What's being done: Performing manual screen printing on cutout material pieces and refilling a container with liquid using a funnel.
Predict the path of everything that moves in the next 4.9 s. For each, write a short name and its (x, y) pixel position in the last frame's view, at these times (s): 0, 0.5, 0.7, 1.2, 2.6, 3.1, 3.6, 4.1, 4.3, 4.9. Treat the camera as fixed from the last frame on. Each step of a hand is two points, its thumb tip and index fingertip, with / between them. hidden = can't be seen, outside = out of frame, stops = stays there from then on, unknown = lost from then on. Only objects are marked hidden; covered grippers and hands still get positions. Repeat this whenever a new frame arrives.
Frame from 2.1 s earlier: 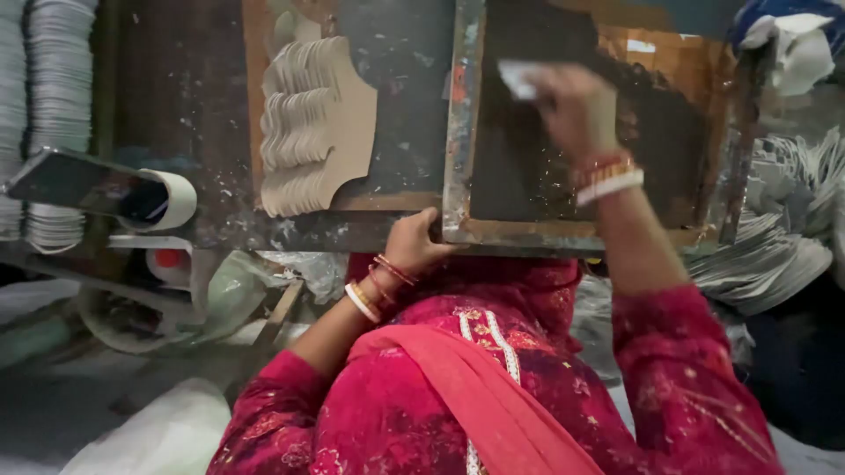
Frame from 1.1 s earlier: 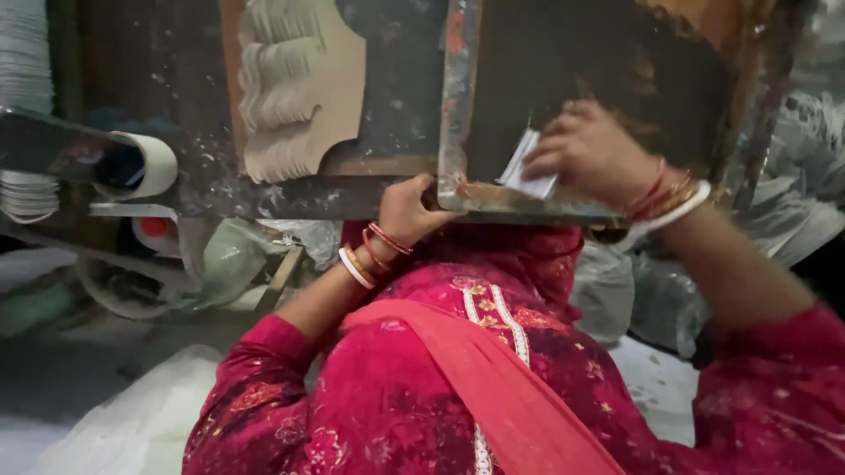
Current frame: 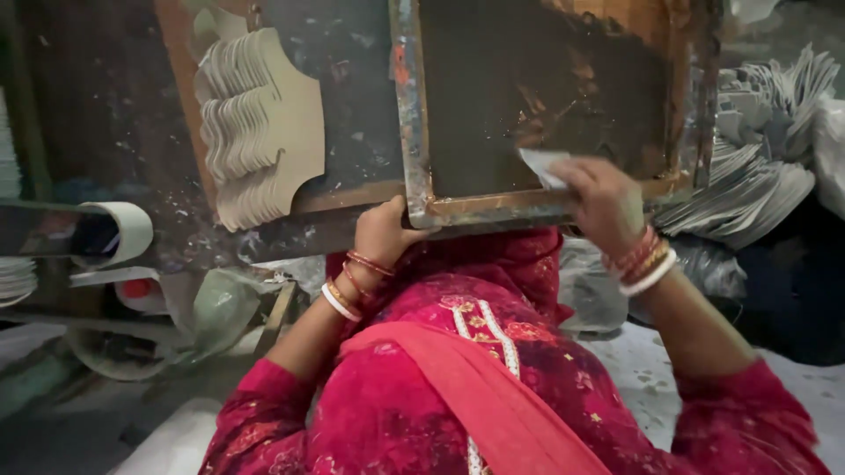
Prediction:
small white squeegee card: (544, 166) outside (461, 66) (520, 194) (558, 172) (679, 77) (679, 85) stops
left hand: (434, 228)/(408, 215) (436, 231)/(405, 219) (433, 231)/(408, 218) (438, 229)/(407, 211) (447, 187)/(442, 178) (418, 227)/(396, 222) (478, 195)/(454, 194) (558, 183)/(537, 178) (599, 182)/(579, 178) (704, 175)/(694, 167)
right hand: (563, 189)/(551, 165) (485, 6)/outside (495, 84)/(474, 67) (548, 201)/(524, 191) (574, 156)/(581, 144) (695, 38)/(737, 3) (700, 152)/(691, 143) (670, 179)/(667, 173) (680, 201)/(671, 189) (647, 366)/(648, 378)

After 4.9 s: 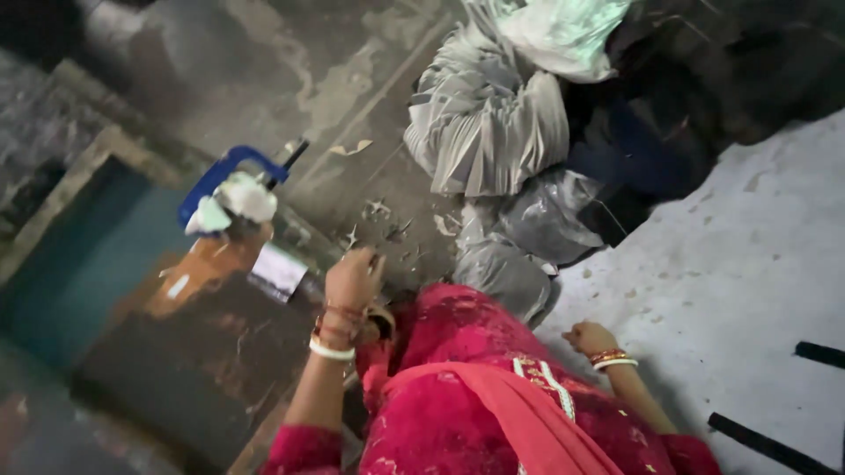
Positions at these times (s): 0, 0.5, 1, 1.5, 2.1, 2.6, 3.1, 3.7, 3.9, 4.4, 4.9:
left hand: (384, 261)/(376, 259) (394, 239)/(380, 237) (336, 118)/(326, 119) outside outside (158, 79)/(157, 86) (73, 76)/(84, 93) outside outside outside outside
right hand: (561, 334)/(573, 338) (538, 235)/(538, 232) (518, 125)/(520, 127) outside outside outside outside outside outside outside outside

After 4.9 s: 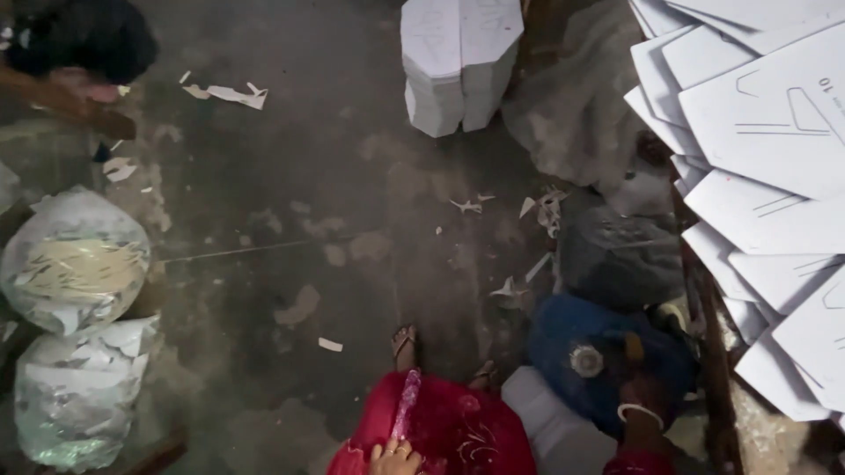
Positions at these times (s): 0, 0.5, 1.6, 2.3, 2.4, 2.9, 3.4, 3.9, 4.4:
blue plastic jerrycan: (611, 363) (546, 363) outside outside outside hidden hidden hidden hidden
white jerrycan screw cap: (586, 360) (497, 353) hidden hidden hidden hidden hidden hidden hidden
brown cardboard strip: (634, 346) (540, 331) hidden hidden hidden hidden hidden hidden hidden
white plastic funnel: hidden (486, 307) outside outside outside outside outside stops
left hand: (421, 471)/(414, 461) outside (330, 387)/(339, 370) (401, 424)/(406, 412) outside unknown
right hand: (603, 385)/(604, 379) (538, 364)/(539, 355) unknown

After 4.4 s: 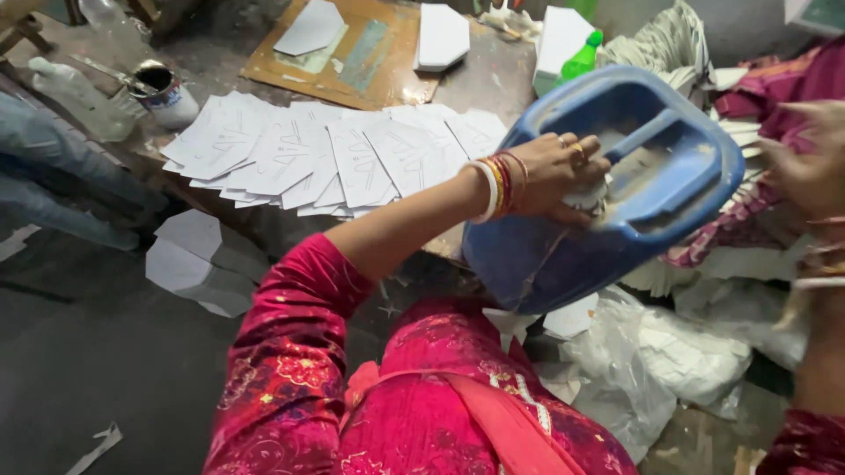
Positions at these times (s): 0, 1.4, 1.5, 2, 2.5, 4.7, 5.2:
blue plastic jerrycan: (607, 185) (613, 182) (612, 188) (606, 197) (605, 188) (539, 249) (539, 249)
white jerrycan screw cap: (589, 193) (574, 175) (589, 184) (602, 162) (577, 111) (449, 231) (449, 231)
translucent plastic bottle: (82, 100) (82, 100) hidden hidden hidden (98, 107) (95, 102)
left hand: (582, 222)/(608, 167) (604, 162)/(555, 134) (591, 198)/(598, 160) (595, 188)/(597, 123) (587, 145)/(550, 131) (118, 115)/(63, 114) (132, 121)/(87, 114)
right hand: (764, 140)/(787, 118) (623, 146)/(630, 123) (625, 144)/(631, 124) (640, 139)/(641, 125) (656, 140)/(653, 127) unknown

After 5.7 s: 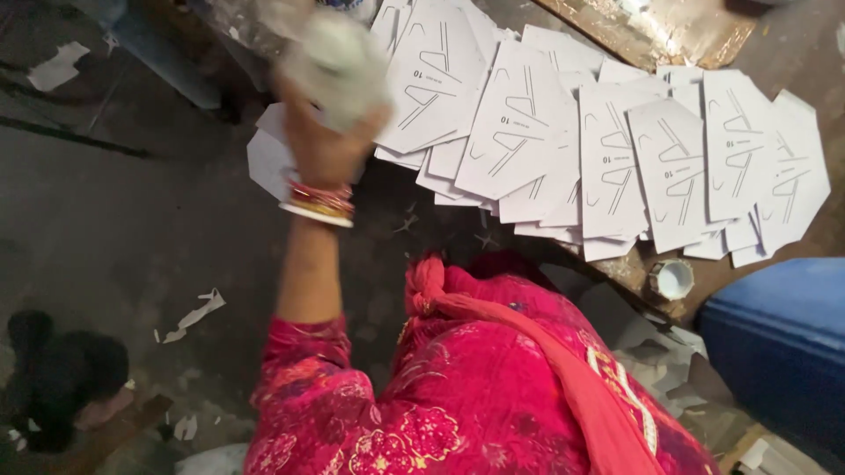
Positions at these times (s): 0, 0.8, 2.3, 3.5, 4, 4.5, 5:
translucent plastic bottle: (335, 73) (482, 251) (363, 318) (240, 326) (343, 265) (509, 346) (543, 409)
small bottle cap: (341, 46) (551, 252) (422, 296) (307, 48) hidden hidden hidden
left hand: (383, 108)/(303, 55) (508, 280)/(492, 222) (398, 326)/(362, 291) (269, 339)/(223, 318) (357, 296)/(336, 241) (510, 369)/(508, 318) (552, 433)/(537, 385)

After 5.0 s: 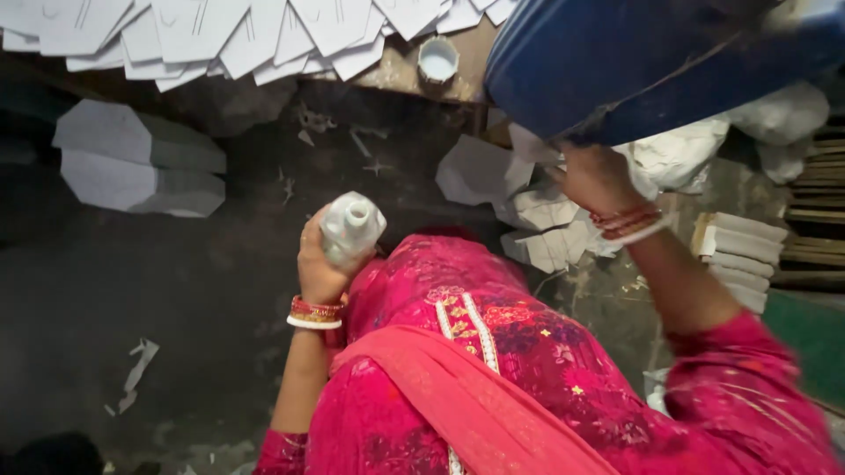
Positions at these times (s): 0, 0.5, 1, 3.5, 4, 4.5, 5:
blue plastic jerrycan: (647, 66) (647, 66) (647, 66) hidden outside outside outside
translucent plastic bottle: (350, 230) (387, 224) (380, 219) (428, 188) (412, 202) (407, 200) (393, 198)
white plastic funnel: (531, 149) (486, 133) (440, 157) (443, 134) (436, 167) (429, 171) (411, 169)
left hand: (374, 250)/(328, 208) (404, 247)/(369, 203) (397, 241)/(363, 200) (459, 183)/(409, 156) (440, 207)/(395, 174) (428, 209)/(386, 179) (416, 211)/(374, 182)
right hand: (547, 170)/(550, 144) (500, 159)/(529, 131) (470, 172)/(473, 164) unknown

